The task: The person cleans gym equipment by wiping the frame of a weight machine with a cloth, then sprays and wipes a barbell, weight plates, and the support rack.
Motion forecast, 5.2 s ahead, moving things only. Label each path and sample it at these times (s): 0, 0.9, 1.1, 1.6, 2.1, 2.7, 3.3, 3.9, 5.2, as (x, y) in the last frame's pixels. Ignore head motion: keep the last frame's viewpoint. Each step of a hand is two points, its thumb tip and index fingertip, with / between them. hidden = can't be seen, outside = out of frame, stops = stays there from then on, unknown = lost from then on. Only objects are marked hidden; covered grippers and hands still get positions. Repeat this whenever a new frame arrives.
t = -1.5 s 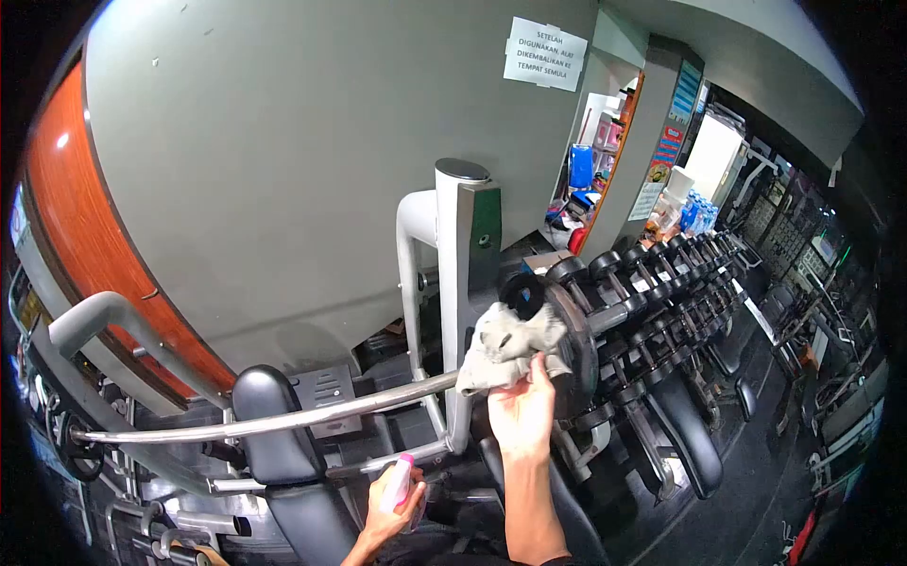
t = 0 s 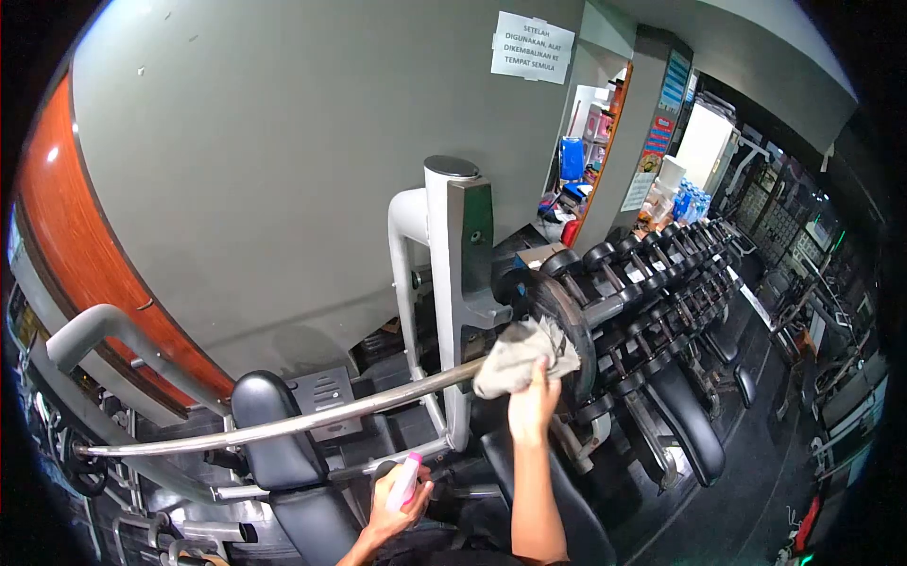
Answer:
off-white cleaning cloth: (522, 355) (412, 291) (443, 321) (466, 359) (483, 349) (437, 422) (493, 357) (449, 390) (461, 401)
right hand: (543, 354)/(534, 343) (423, 317)/(414, 295) (437, 357)/(434, 342) (480, 371)/(464, 359) (465, 358)/(472, 348) (451, 408)/(447, 401) (507, 376)/(501, 359) (470, 404)/(446, 394) (480, 387)/(471, 385)

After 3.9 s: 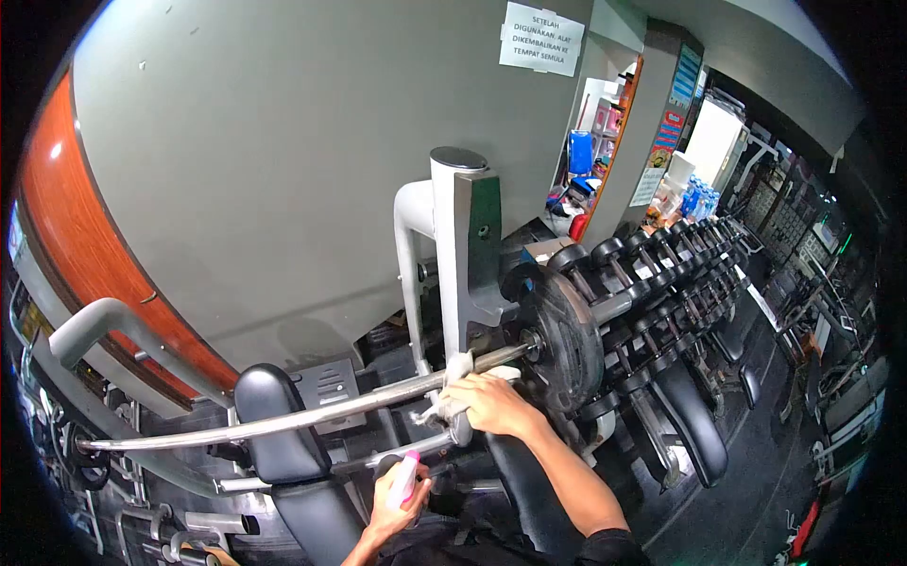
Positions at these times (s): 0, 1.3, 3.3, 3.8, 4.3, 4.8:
off-white cleaning cloth: (453, 388) (466, 398) (522, 452) (517, 463) (498, 427) (466, 408)
spray bottle with pink nozzle: (404, 481) (405, 492) (438, 453) (441, 455) (439, 465) (416, 474)
left hand: (429, 476)/(425, 468) (433, 489)/(427, 483) (460, 456)/(450, 447) (461, 454)/(455, 449) (458, 466)/(452, 458) (434, 472)/(430, 465)
right hand: (475, 402)/(451, 392) (486, 383)/(476, 381) (521, 424)/(517, 426) (509, 446)/(506, 443) (512, 421)/(511, 417) (467, 419)/(470, 401)

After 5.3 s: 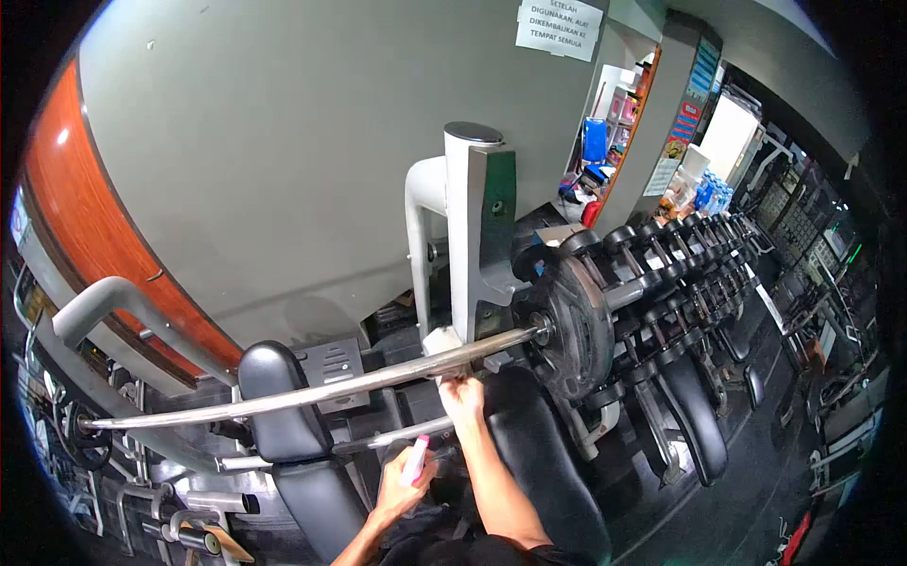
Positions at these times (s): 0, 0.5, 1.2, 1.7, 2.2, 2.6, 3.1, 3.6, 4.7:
off-white cleaning cloth: (445, 348) (480, 380) (462, 381) (498, 384) (465, 350) (530, 336) (510, 338) (496, 393) (512, 322)
right hand: (466, 363)/(461, 351) (493, 387)/(490, 374) (476, 377)/(474, 369) (529, 389)/(521, 376) (489, 364)/(485, 347) (553, 340)/(557, 312) (525, 361)/(523, 343) (512, 368)/(507, 365) (520, 333)/(520, 319)

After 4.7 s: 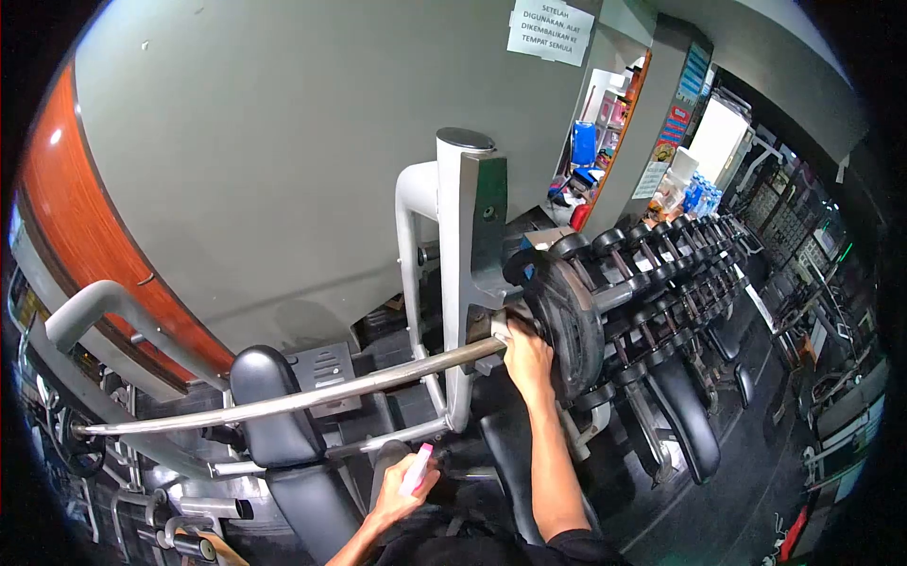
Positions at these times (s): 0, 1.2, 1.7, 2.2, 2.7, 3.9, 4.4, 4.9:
off-white cleaning cloth: (503, 325) (515, 373) (507, 372) (503, 335) (506, 337) (514, 348) (565, 378) (579, 258)
spray bottle with pink nozzle: (417, 470) (373, 467) (353, 472) (350, 465) (334, 479) (312, 389) (371, 296) (385, 266)
left hand: (437, 471)/(432, 461) (392, 463)/(380, 436) (370, 464)/(360, 444) (367, 464)/(361, 445) (351, 470)/(347, 462) (341, 399)/(330, 364) (392, 303)/(391, 278) (404, 271)/(404, 249)
right hand: (511, 336)/(511, 322) (531, 373)/(532, 360) (516, 373)/(519, 358) (510, 348)/(513, 332) (509, 351)/(517, 337) (521, 353)/(522, 346) (602, 380)/(591, 363) (535, 279)/(570, 263)

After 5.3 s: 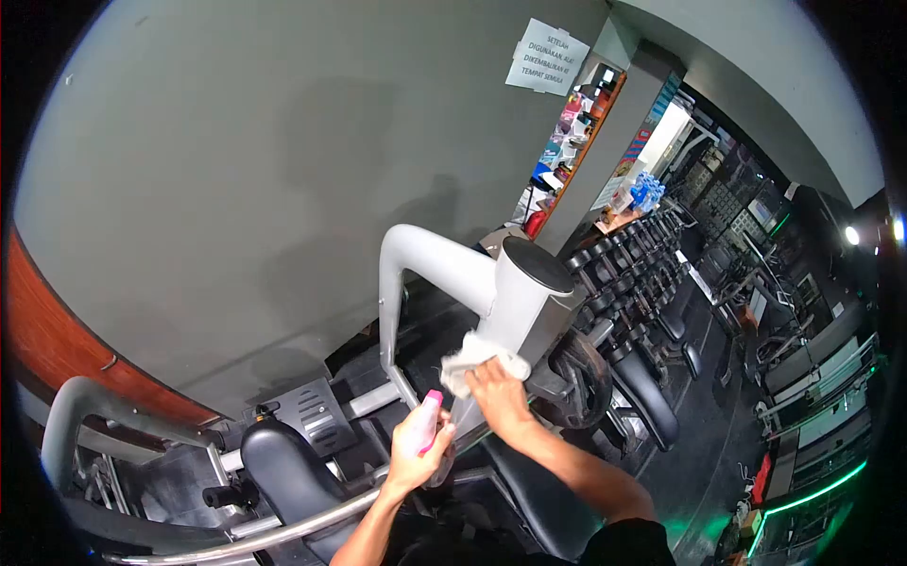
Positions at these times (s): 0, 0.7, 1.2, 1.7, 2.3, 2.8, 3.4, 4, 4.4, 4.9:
off-white cleaning cloth: (479, 361) (464, 335) (439, 283) (505, 260) (448, 333) (453, 395) (489, 369) (471, 269) (432, 230) (398, 223)
spray bottle with pink nozzle: (428, 426) (406, 432) (392, 437) (390, 432) (378, 406) (414, 378) (388, 368) (392, 414) (373, 440) (361, 460)
left hand: (453, 424)/(447, 411) (430, 428)/(423, 420) (415, 434)/(407, 426) (414, 428)/(406, 419) (403, 402)/(399, 387) (433, 377)/(429, 370) (411, 360)/(403, 359) (415, 409)/(408, 400) (396, 433)/(389, 425) (384, 451)/(375, 444)
right hand: (480, 382)/(473, 366) (474, 366)/(471, 354) (481, 305)/(455, 284) (511, 286)/(502, 270) (450, 345)/(448, 338) (476, 397)/(460, 379) (507, 368)/(501, 350) (458, 298)/(450, 267) (412, 236)/(415, 225) (379, 235)/(381, 223)

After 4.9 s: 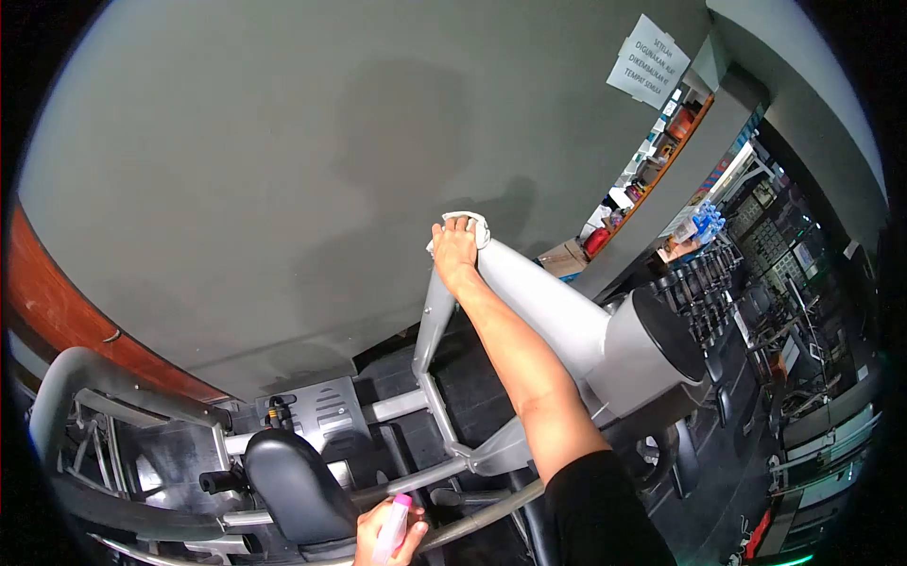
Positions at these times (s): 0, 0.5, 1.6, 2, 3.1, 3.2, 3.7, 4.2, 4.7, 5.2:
off-white cleaning cloth: (465, 228) (488, 235) (492, 274) (530, 357) (446, 249) (462, 233) (440, 246) (444, 310) (515, 363) (719, 329)
spray bottle with pink nozzle: (393, 528) (394, 542) (408, 543) (402, 544) (407, 562) (406, 564) (394, 547) outside outside outside
left hand: (422, 521)/(412, 511) (426, 538)/(416, 527) (443, 541)/(436, 529) (436, 541)/(428, 530) outside/(423, 562) outside/(422, 561) (421, 558)/(412, 548) outside/(443, 560) outside outside/(467, 564)
right hand: (440, 240)/(444, 225) (474, 248)/(473, 237) (479, 307)/(477, 289) (516, 391)/(509, 367) (434, 259)/(432, 249) (442, 235)/(441, 223) (427, 271)/(431, 262) (457, 308)/(450, 300) (538, 361)/(523, 341) (709, 390)/(718, 350)

